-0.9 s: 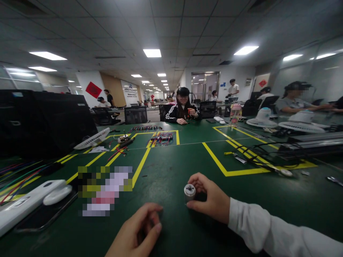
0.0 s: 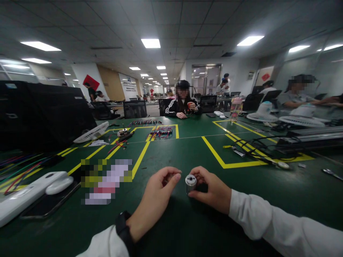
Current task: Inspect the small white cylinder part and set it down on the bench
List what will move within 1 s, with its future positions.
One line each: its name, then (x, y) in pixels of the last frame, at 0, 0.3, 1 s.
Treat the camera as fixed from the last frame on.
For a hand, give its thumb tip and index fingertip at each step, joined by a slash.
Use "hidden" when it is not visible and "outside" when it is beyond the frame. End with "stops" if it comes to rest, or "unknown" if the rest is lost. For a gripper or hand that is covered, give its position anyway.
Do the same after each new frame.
small white-topped metal cylinder: (191, 184) (192, 183) (299, 172)
tiny metal nut: (181, 172) (181, 177) (183, 190)
left hand: (180, 175)/(183, 173) (183, 192)/(188, 188) (135, 202)/(140, 199)
right hand: (191, 196)/(189, 178) (192, 194)/(191, 178) (295, 173)/(306, 167)

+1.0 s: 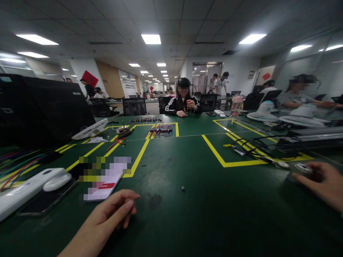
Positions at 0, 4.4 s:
small white-topped metal cylinder: (300, 172) (192, 183)
left hand: (135, 199)/(140, 197) (149, 193)/(152, 198)
right hand: (296, 172)/(307, 167) (195, 194)/(191, 177)

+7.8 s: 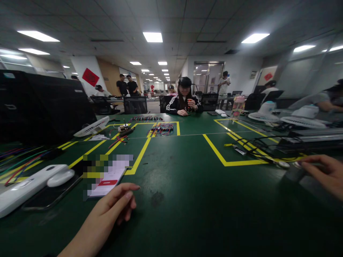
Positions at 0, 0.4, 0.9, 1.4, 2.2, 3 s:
small white-topped metal cylinder: (295, 172) (295, 173) (296, 173) (257, 168) (192, 179) (192, 179)
left hand: (134, 191)/(138, 187) (132, 196)/(137, 196) (131, 198)/(136, 198) (134, 195)/(138, 196) (175, 195)/(174, 182) (183, 171)/(187, 171)
right hand: (303, 167)/(304, 163) (303, 167)/(302, 165) (303, 167)/(304, 164) (257, 174)/(259, 161) (194, 190)/(191, 175) (196, 190)/(192, 175)

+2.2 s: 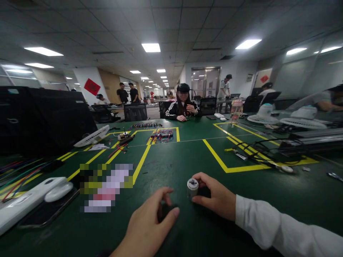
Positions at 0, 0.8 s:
left hand: (175, 207)/(173, 193) (182, 180)/(186, 180)

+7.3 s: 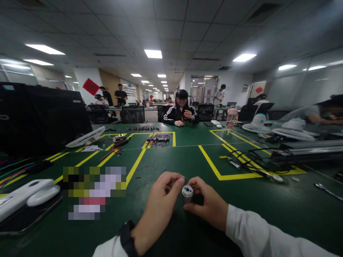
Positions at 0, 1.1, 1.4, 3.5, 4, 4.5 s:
small white-topped metal cylinder: (188, 195) (269, 192) (292, 192) (295, 187) (258, 185) (187, 198)
tiny metal nut: (184, 178) (179, 202) (179, 202) hidden hidden hidden
left hand: (182, 181)/(185, 183) (108, 229)/(113, 227) (112, 227)/(118, 225) unknown

